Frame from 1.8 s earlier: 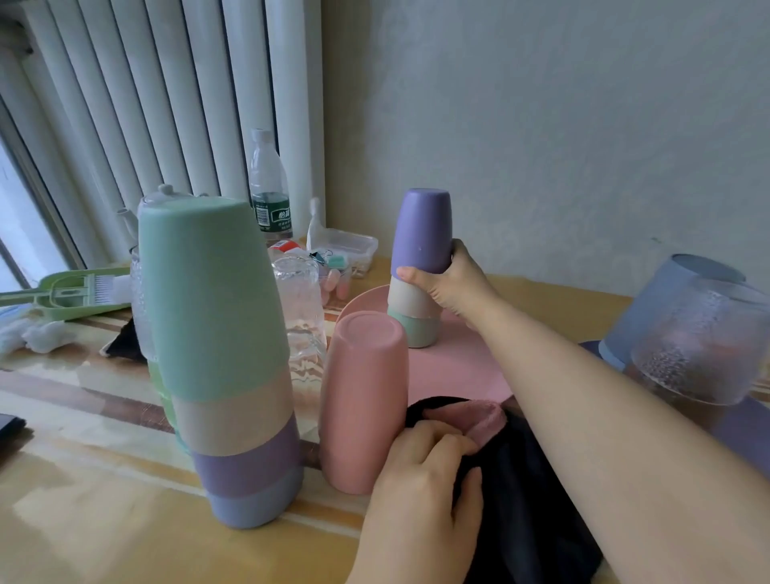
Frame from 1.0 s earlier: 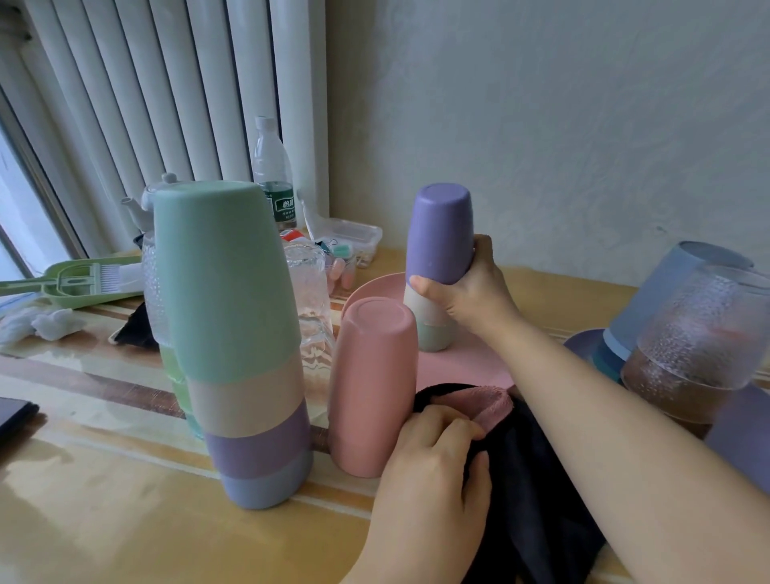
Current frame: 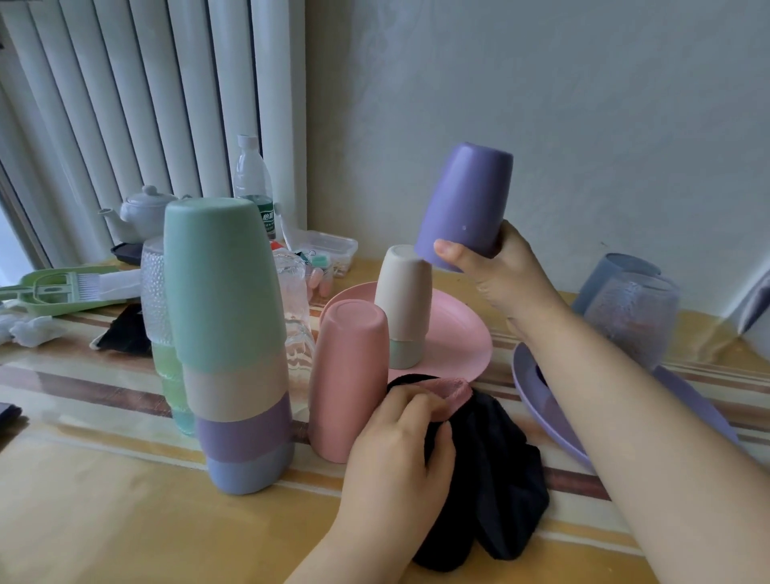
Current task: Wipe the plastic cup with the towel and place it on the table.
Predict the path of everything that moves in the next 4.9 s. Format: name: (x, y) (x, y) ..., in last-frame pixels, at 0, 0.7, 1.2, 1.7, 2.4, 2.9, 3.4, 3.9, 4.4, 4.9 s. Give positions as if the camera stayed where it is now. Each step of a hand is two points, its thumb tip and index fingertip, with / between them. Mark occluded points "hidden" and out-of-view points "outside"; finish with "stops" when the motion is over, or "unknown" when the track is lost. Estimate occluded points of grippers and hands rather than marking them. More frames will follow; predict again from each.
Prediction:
purple plastic cup: (466, 205) (447, 356) (457, 373) (492, 409) (458, 375) (503, 414) (484, 395) (512, 425) (497, 407) (483, 386)
black and pink towel: (484, 467) (484, 467) (518, 432) (473, 523) (464, 489) (477, 522) (478, 513) (474, 524) (491, 511) (462, 506)
left hand: (445, 424)/(454, 408) (463, 420)/(414, 340) (476, 425)/(428, 374) (523, 489)/(491, 414) (477, 441)/(436, 373) (478, 439)/(488, 408) (497, 438)/(467, 401) (478, 430)/(504, 417) (512, 453)/(482, 385) (471, 414)/(432, 358)
right hand: (435, 247)/(453, 226) (486, 365)/(479, 394) (547, 344)/(541, 343) (537, 392)/(542, 332) (509, 420)/(493, 366) (559, 393)/(496, 382) (531, 411)/(535, 354) (560, 388)/(522, 405) (544, 398)/(533, 336) (521, 412)/(512, 347)

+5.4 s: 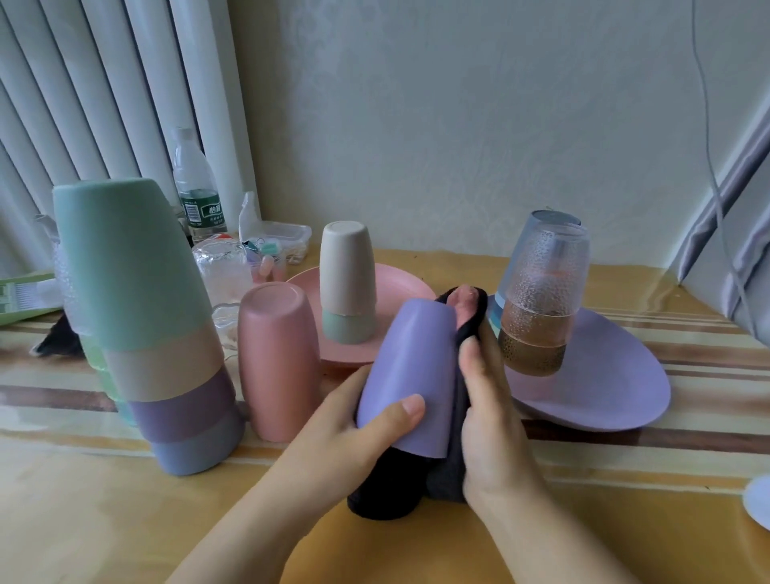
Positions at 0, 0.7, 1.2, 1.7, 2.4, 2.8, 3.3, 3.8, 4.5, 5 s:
purple plastic cup: (411, 376) (392, 359) (276, 238) (289, 293) (265, 299) stops
cream plastic cup: (348, 267) (348, 267) (348, 267) (348, 267) (348, 267) (348, 263) (380, 268) (395, 258) (432, 257) (390, 337)
black and pink towel: (415, 478) (416, 465) (397, 457) (403, 448) (398, 448) (410, 440) (411, 438) (408, 440) (412, 435) (409, 446)
left hand: (415, 407)/(418, 363) (430, 410)/(378, 343) (316, 302)/(256, 241) (318, 327)/(221, 222) (325, 319)/(300, 263) (385, 299)/(300, 281) (409, 301)/(355, 288) (419, 291)/(365, 275) (469, 308)/(403, 259) (430, 367)/(411, 327)
right hand: (450, 347)/(444, 291) (423, 358)/(414, 330) (396, 385)/(378, 347) (405, 377)/(408, 346) (405, 383)/(403, 358) (433, 375)/(432, 352) (435, 368)/(434, 339) (435, 370)/(433, 342) (446, 358)/(443, 343) (423, 360)/(406, 307)

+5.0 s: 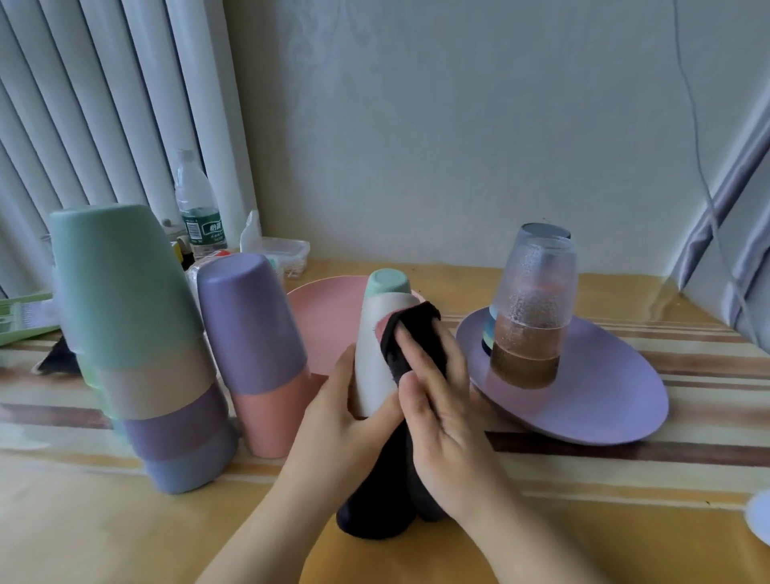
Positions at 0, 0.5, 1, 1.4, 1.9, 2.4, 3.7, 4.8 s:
cream plastic cup: (377, 353) (419, 369) (413, 353) (431, 378) (413, 350) (415, 369) (416, 362) (417, 373)
black and pink towel: (392, 464) (415, 486) (416, 476) (431, 479) (410, 473) (418, 482) (422, 490) (427, 495)
left hand: (416, 383)/(400, 343) (416, 414)/(426, 374) (405, 379)/(391, 354) (436, 414)/(426, 371) (369, 355)/(372, 355) (422, 402)/(412, 367) (381, 369)/(401, 354) (421, 392)/(430, 380)
right hand: (405, 376)/(391, 324) (466, 340)/(418, 324) (461, 342)/(458, 308) (485, 338)/(471, 311) (448, 346)/(442, 312) (457, 340)/(459, 305) (458, 348)/(404, 351) (467, 345)/(434, 332)

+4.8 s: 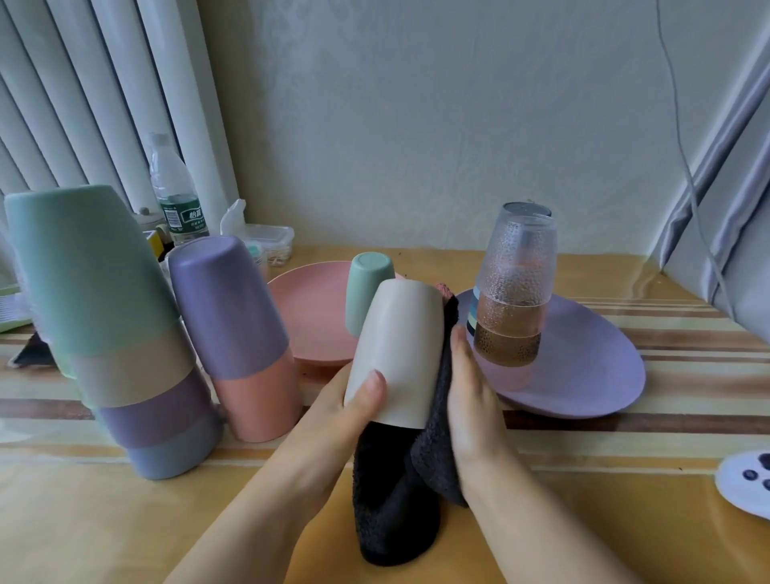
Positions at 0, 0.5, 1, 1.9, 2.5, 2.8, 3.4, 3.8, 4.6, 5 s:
cream plastic cup: (397, 352) (372, 336) (180, 130) (223, 245) (224, 262) stops
mint green plastic cup: (367, 289) (367, 289) (367, 289) (367, 289) (367, 289) (376, 284) (388, 270) (359, 323) (374, 330) (382, 332)
black and pink towel: (409, 470) (412, 463) (399, 466) (396, 463) (404, 455) (406, 454) (412, 446) (395, 443) (398, 462) (396, 466)
left hand: (399, 369)/(411, 359) (409, 384)/(357, 339) (249, 220)/(145, 169) (288, 289)/(138, 207) (369, 332)/(365, 300) (392, 319)/(332, 288) (404, 310)/(361, 277) (389, 360)/(380, 333) (378, 345)/(382, 326) (395, 361)/(380, 326)
right hand: (447, 323)/(414, 310) (412, 366)/(396, 327) (404, 369)/(391, 330) (397, 369)/(386, 328) (425, 352)/(418, 313) (427, 353)/(421, 318) (425, 353)/(424, 309) (382, 351)/(382, 301) (418, 329)/(403, 311) (424, 342)/(435, 295)

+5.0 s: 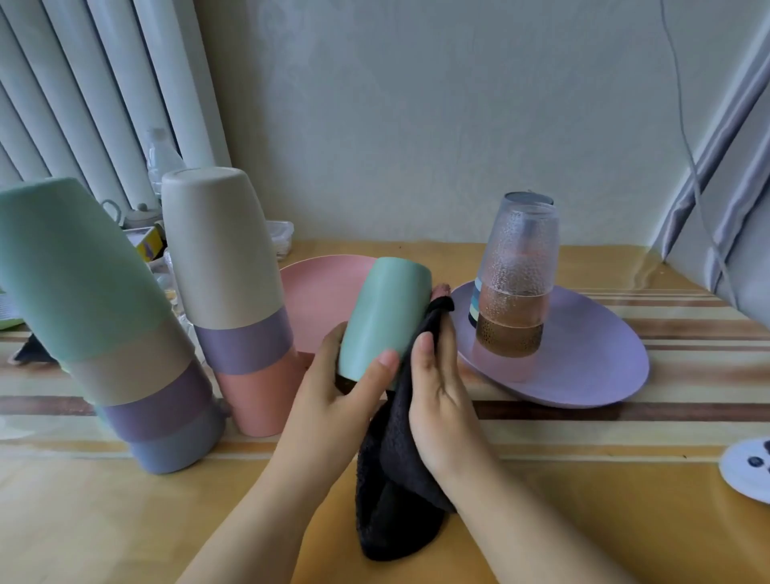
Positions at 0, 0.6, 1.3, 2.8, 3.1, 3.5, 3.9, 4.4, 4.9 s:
mint green plastic cup: (385, 320) (406, 325) (420, 345) (384, 353) (373, 320) (152, 12) (212, 160) (212, 179) (212, 179)
black and pink towel: (399, 458) (412, 453) (423, 458) (414, 466) (409, 482) (402, 481) (399, 482) (399, 475) (444, 468)
left hand: (397, 352)/(382, 317) (345, 320)/(363, 333) (394, 361)/(413, 344) (410, 400)/(389, 347) (402, 359)/(362, 323) (239, 86)/(129, 77) (260, 196)/(172, 175) (281, 228)/(197, 165) (455, 449)/(405, 375)
right hand: (426, 333)/(438, 285) (454, 320)/(435, 303) (473, 309)/(436, 294) (428, 326)/(407, 330) (390, 357)/(391, 337) (378, 379)/(360, 368) (377, 381)/(360, 370) (375, 384)/(342, 355) (421, 414)/(421, 380)

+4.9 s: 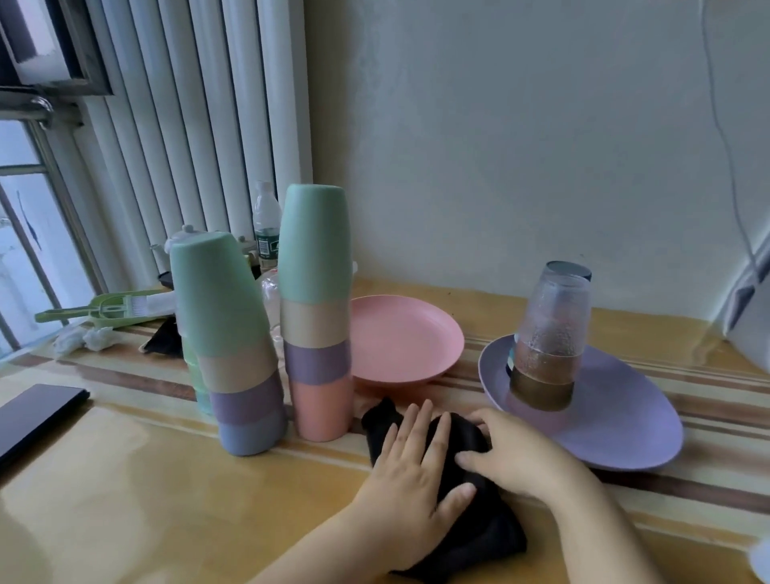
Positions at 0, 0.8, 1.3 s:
black and pink towel: (467, 500) outside (408, 538)
left hand: (476, 480)/(440, 411) (412, 514)/(428, 522) (388, 548)/(395, 528)
right hand: (451, 448)/(455, 419) (413, 442)/(395, 469) (404, 508)/(392, 488)

